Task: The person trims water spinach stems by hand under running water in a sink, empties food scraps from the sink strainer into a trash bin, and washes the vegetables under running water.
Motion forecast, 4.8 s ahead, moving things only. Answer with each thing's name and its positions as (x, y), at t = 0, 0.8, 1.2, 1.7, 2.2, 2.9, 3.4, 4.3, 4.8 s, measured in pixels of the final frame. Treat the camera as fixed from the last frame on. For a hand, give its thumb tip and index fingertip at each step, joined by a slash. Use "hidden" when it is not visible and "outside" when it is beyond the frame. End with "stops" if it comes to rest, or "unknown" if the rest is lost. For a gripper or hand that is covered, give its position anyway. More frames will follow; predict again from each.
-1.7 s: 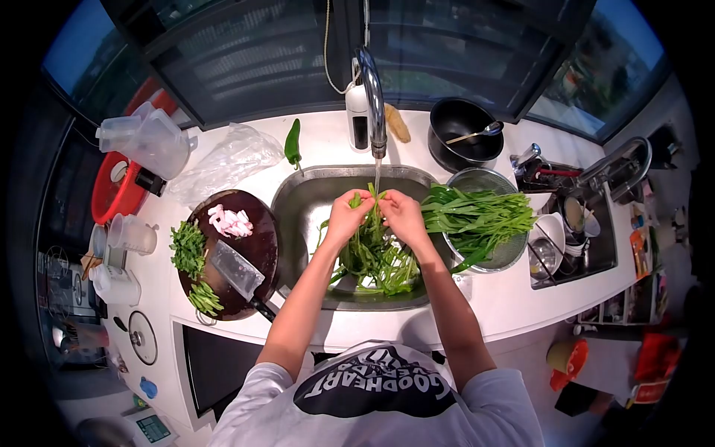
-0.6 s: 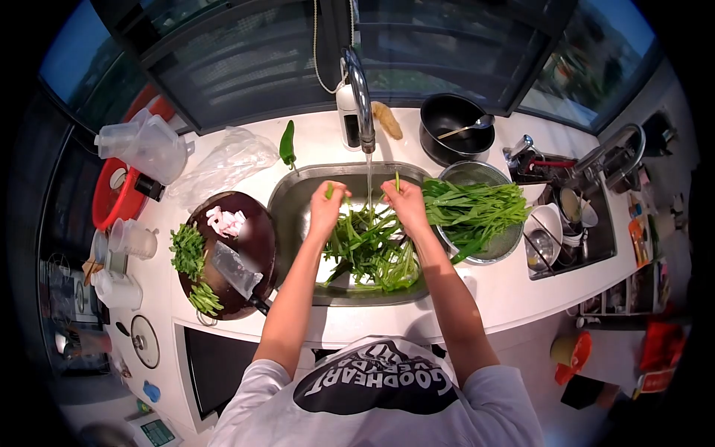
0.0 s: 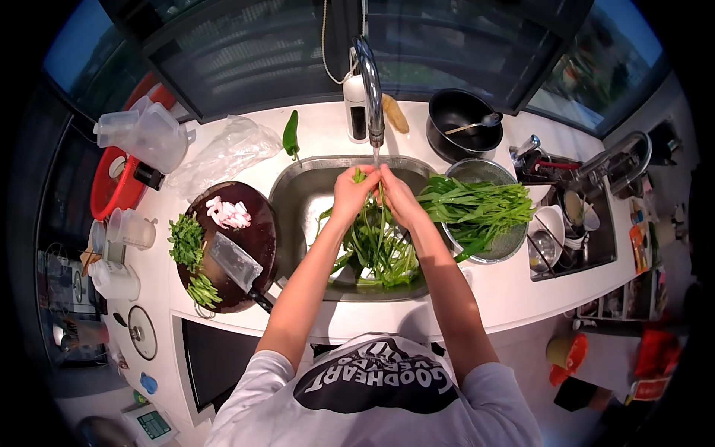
bunch of water spinach stalks: (363, 218) (304, 190) (308, 204) (319, 224) (329, 229) (359, 223) (366, 222) (366, 237) (358, 235)
left hand: (379, 173)/(377, 172) (286, 162)/(289, 162) (298, 172)/(301, 175) (315, 191)/(315, 194) (329, 198)/(328, 203) (369, 195)/(369, 194) (377, 181)/(377, 178) (367, 192)/(362, 200) (371, 208)/(366, 202)
right hand: (384, 167)/(367, 178) (375, 205)/(374, 206) (346, 214)/(356, 213) (358, 210)/(361, 210) (362, 204)/(377, 211) (374, 196)/(374, 201) (381, 187)/(382, 191) (380, 193)/(377, 198) (374, 208)/(378, 209)

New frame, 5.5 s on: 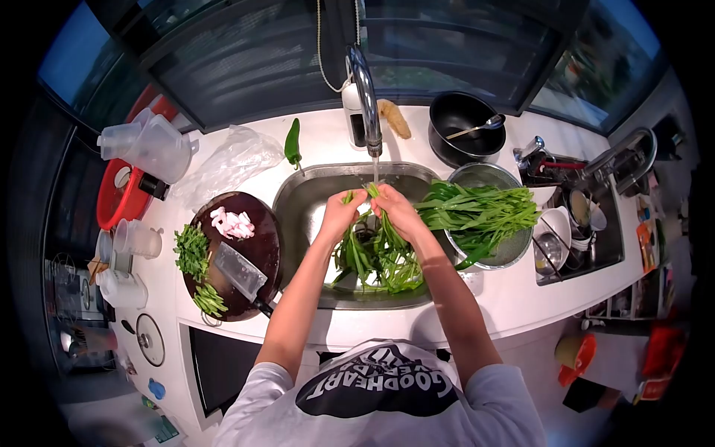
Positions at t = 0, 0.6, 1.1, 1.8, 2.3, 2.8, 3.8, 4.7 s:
bunch of water spinach stalks: (360, 237) (353, 221) (339, 215) (306, 196) (273, 197) (285, 198) (300, 208) (342, 250)
left hand: (364, 194)/(365, 195) (337, 164)/(342, 166) (338, 175)/(342, 176) (272, 163)/(280, 163) (231, 174)/(237, 173) (246, 170)/(253, 169) (282, 178)/(289, 181) (351, 216)/(353, 203)
right hand: (375, 198)/(368, 192) (367, 194)/(364, 198) (367, 187)/(363, 179) (372, 202)/(370, 207) (351, 277)/(338, 259) (390, 248)/(386, 232) (369, 224)/(372, 223) (388, 171)/(396, 170)

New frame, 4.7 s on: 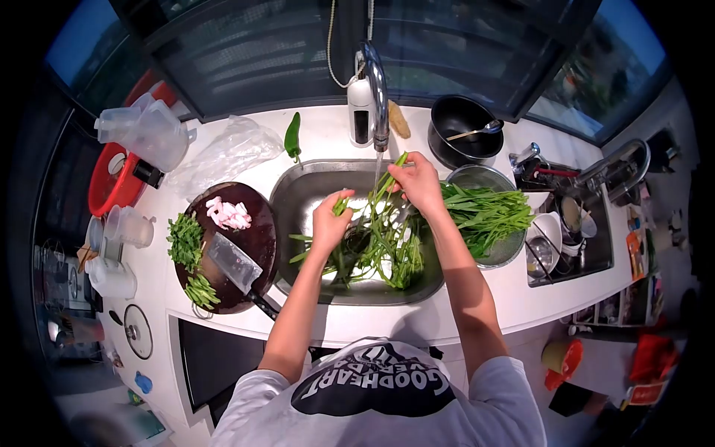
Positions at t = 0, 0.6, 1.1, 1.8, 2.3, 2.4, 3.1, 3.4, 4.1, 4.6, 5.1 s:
bunch of water spinach stalks: (341, 244) (350, 238) (344, 234) (349, 237) (318, 219) (305, 215) (320, 233) (341, 245) (359, 246) (357, 245) (362, 237)
left hand: (351, 210)/(353, 198) (374, 199)/(366, 199) (340, 192)/(342, 194) (371, 192)/(363, 193) (300, 170)/(306, 172) (290, 168)/(295, 171) (312, 178)/(314, 182) (348, 196)/(347, 192) (384, 201)/(376, 204) (378, 201)/(374, 197) (364, 199)/(369, 198)
right hand: (390, 167)/(398, 167) (384, 177)/(388, 181) (396, 169)/(397, 177) (370, 181)/(378, 190) (394, 205)/(405, 211) (395, 236)/(409, 241) (378, 186)/(384, 180) (370, 178)/(375, 171) (399, 168)/(407, 165) (393, 168)/(402, 168) (393, 167)/(398, 168)

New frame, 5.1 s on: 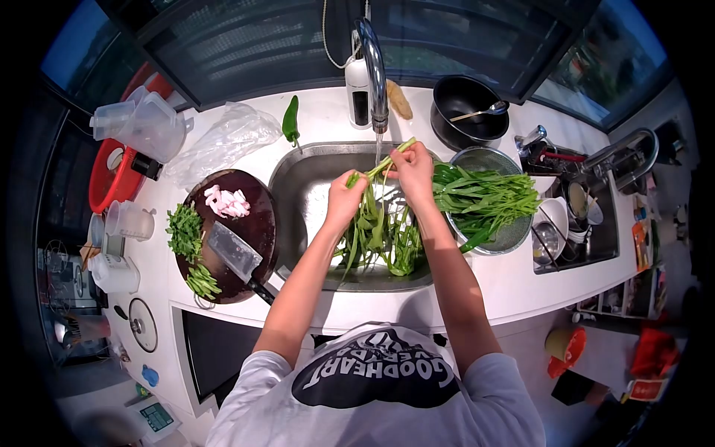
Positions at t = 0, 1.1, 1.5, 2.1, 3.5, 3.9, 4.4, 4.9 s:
bunch of water spinach stalks: (364, 221) (361, 178) (353, 178) (434, 169) (487, 198) stops
pile of trimmed stems and leaves: (402, 248) (402, 248) (402, 248) (402, 248) (384, 241) (368, 263) (378, 271) (380, 247)
left hand: (364, 183)/(369, 182) (339, 127)/(340, 125) (353, 139)/(354, 136) (383, 168)/(390, 170) (368, 221)/(374, 213) (360, 251)/(356, 237) (367, 272)/(366, 274) (361, 218)/(375, 220)
right hand: (394, 150)/(400, 150) (373, 161)/(373, 159) (337, 185)/(351, 138) (462, 138)/(468, 138) (382, 235)/(399, 216) (372, 275)/(377, 252) (377, 268)/(387, 264) (366, 226)/(371, 219)

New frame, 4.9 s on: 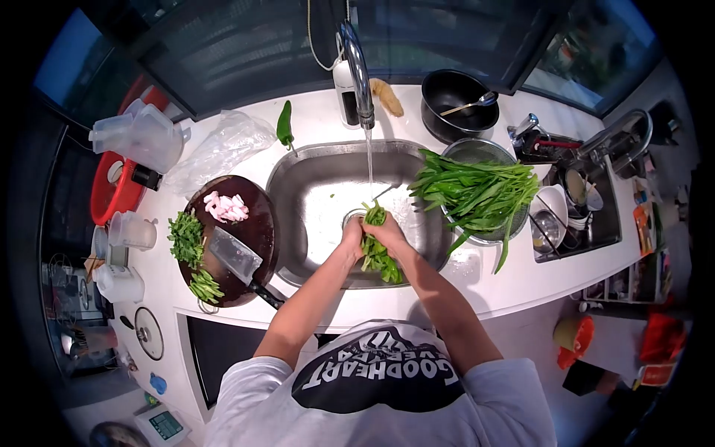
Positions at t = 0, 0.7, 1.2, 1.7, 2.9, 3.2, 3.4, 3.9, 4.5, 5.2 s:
pile of trimmed stems and leaves: (378, 244) (457, 179) (501, 170) (519, 181) (619, 223) (645, 259) (646, 302) (590, 340) (580, 333) (580, 333)
round metal sink strainer: (353, 221) (353, 221) (359, 225) (360, 223) (609, 212) (649, 237) (659, 282) (604, 340) (588, 339) (634, 329)
left hand: (359, 217)/(373, 217) (397, 163)/(403, 155) (357, 240)/(355, 239) (363, 237)/(358, 236) (611, 223)/(611, 221) (649, 245)/(650, 243) (658, 286)/(659, 287) (607, 337)/(606, 336) (592, 334)/(590, 335) (633, 334)/(636, 334)
right hand: (363, 224)/(368, 217) (452, 154)/(468, 134) (500, 144)/(501, 140) (531, 157)/(533, 152) (637, 219)/(635, 218) (659, 260)/(659, 259) (659, 302)/(657, 303) (599, 341)/(593, 342) (589, 347)/(588, 345) (637, 332)/(638, 324)

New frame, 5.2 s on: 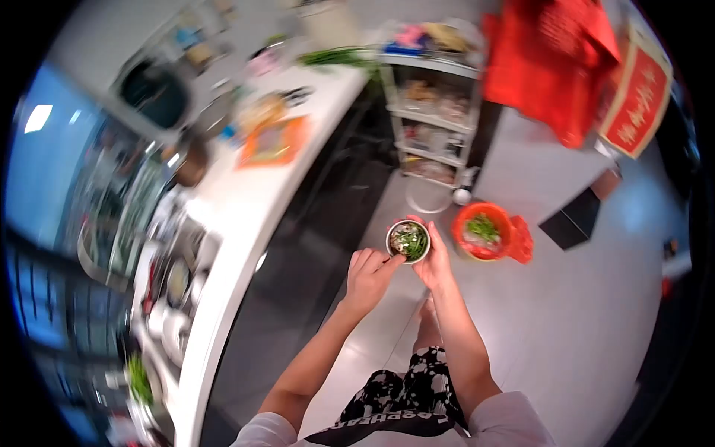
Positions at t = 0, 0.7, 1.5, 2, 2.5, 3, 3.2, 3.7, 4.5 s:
round metal sink strainer: (408, 240) (163, 430) (153, 427) (169, 409) (182, 409) (183, 409) (183, 409) hidden hidden
small clump of green scraps: (413, 241) (161, 434) (151, 429) (156, 423) (156, 425) (134, 409) (144, 398) (301, 384) hidden
left hand: (394, 267)/(401, 258) (170, 444)/(162, 441) (152, 430)/(152, 426) (154, 423)/(156, 422) (154, 425)/(156, 424) (133, 410)/(134, 407) (142, 398)/(144, 395) (296, 381)/(304, 380) (499, 201)/(500, 202)
right hand: (430, 223)/(408, 218) (156, 422)/(155, 426) (148, 422)/(150, 424) (161, 405)/(164, 409) (173, 405)/(179, 405) (132, 402)/(133, 402) (145, 394)/(142, 392) (333, 390)/(318, 378) (537, 216)/(529, 213)

